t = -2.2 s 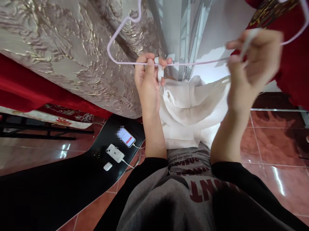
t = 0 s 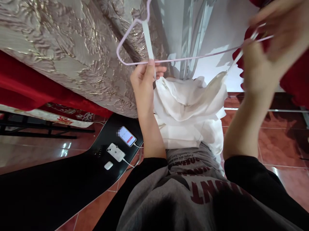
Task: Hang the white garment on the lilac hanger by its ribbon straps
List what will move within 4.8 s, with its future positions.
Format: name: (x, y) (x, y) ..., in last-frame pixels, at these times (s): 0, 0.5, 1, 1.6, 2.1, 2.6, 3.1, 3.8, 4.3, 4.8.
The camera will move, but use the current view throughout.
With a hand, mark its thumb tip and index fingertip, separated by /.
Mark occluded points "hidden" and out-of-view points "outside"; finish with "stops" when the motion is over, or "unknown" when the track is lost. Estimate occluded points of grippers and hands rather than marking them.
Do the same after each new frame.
white garment with ribbon straps: (189, 112) (186, 110) (180, 113) (187, 113) (191, 113) (185, 113) (186, 113) (191, 112) (190, 111) (189, 113)
lilac hanger: (196, 58) (194, 67) (193, 67) (190, 64) (199, 65) (202, 65) (201, 67) (199, 64) (201, 66) (202, 64)
left hand: (150, 61)/(158, 64) (115, 32)/(148, 32) (119, 60)/(133, 52) (135, 57)/(145, 50) (142, 58)/(150, 52) (119, 76)/(101, 54) (125, 14)/(130, 14) (115, 52)/(123, 58) (118, 53)/(124, 58) (121, 56)/(129, 58)

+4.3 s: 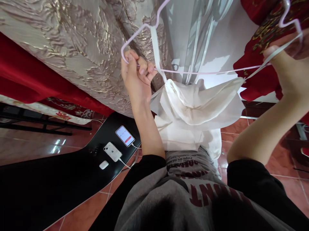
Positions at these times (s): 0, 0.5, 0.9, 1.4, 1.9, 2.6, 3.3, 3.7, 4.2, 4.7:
lilac hanger: (205, 73) (206, 71) (204, 75) (208, 76) (195, 72) (199, 74) stops
left hand: (129, 55)/(135, 60) (132, 58)/(139, 61) (149, 62)/(145, 52) (83, 55)/(90, 33) (158, 61)/(161, 61) (156, 59)/(160, 61) (159, 60)/(160, 63) (169, 67)/(169, 68) (133, 42)/(114, 26) (133, 16)/(136, 25)
right hand: (266, 51)/(266, 44) (236, 58)/(229, 43) (197, 86)/(192, 76) (201, 87)/(197, 76) (246, 72)/(263, 51) (265, 58)/(263, 47) outside (213, 69)/(225, 45) (216, 76)/(238, 47) (206, 80)/(224, 51)

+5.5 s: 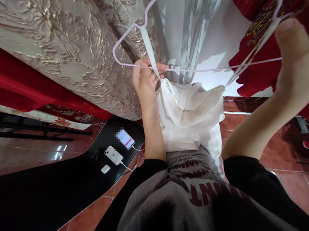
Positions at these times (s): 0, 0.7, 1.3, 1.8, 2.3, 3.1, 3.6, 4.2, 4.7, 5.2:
lilac hanger: (200, 71) (199, 66) (182, 67) (187, 71) (192, 71) (202, 73) (199, 73) (195, 71) (204, 65) (198, 73)
left hand: (143, 62)/(150, 65) (149, 71)/(160, 74) (141, 59)/(151, 53) (146, 61)/(156, 60) (151, 62)/(161, 61) (143, 43)/(140, 29) (128, 47)/(133, 51) (140, 55)/(145, 59) (150, 61)/(155, 60) (131, 42)/(160, 43)
right hand: (278, 30)/(291, 10) (205, 74)/(205, 63) (215, 78)/(213, 66) (247, 59)/(249, 51) outside (214, 70)/(210, 66) (206, 75)/(204, 72) (271, 48)/(281, 32) (215, 63)/(217, 49) (200, 80)/(195, 74)

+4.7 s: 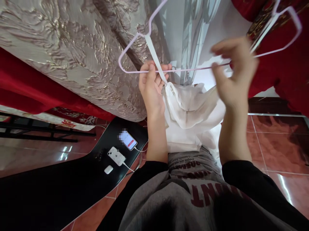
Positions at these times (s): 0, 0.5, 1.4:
lilac hanger: (203, 68) (196, 76) (189, 71)
left hand: (150, 65)/(155, 64) (131, 50)/(158, 50) (144, 67)/(149, 60)
right hand: (213, 66)/(214, 52) (199, 82)/(194, 76) (226, 84)/(254, 51)

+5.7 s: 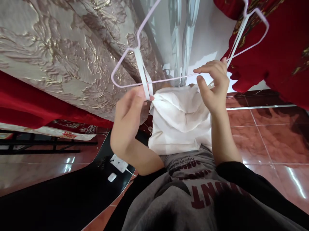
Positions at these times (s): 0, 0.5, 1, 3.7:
white garment with ribbon straps: (181, 120) (182, 120) (177, 120) (188, 118)
lilac hanger: (188, 76) (186, 76) (185, 75) (195, 75)
left hand: (144, 89)/(153, 89) (130, 73)/(146, 87) (103, 85)/(96, 68) (129, 75)/(134, 73)
right hand: (197, 78)/(193, 75) (193, 83)/(190, 75) (190, 85)/(188, 74) unknown

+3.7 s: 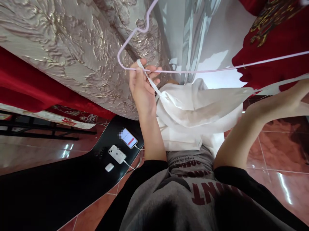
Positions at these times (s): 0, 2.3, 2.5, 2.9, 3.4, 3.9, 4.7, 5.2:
white garment with ribbon straps: (194, 117) (192, 116) (191, 117) (185, 116) (183, 117) (192, 116) (190, 116) (193, 114)
lilac hanger: (208, 71) (206, 69) (200, 64) (199, 72) (189, 70) (188, 69) (186, 70) (196, 70)
left hand: (137, 65)/(142, 62) (141, 63)/(151, 68) (143, 64)/(152, 67) (136, 57)/(157, 66) (117, 72)/(122, 65) (151, 64)/(154, 62) (148, 63)/(152, 62) (152, 65)/(157, 63)

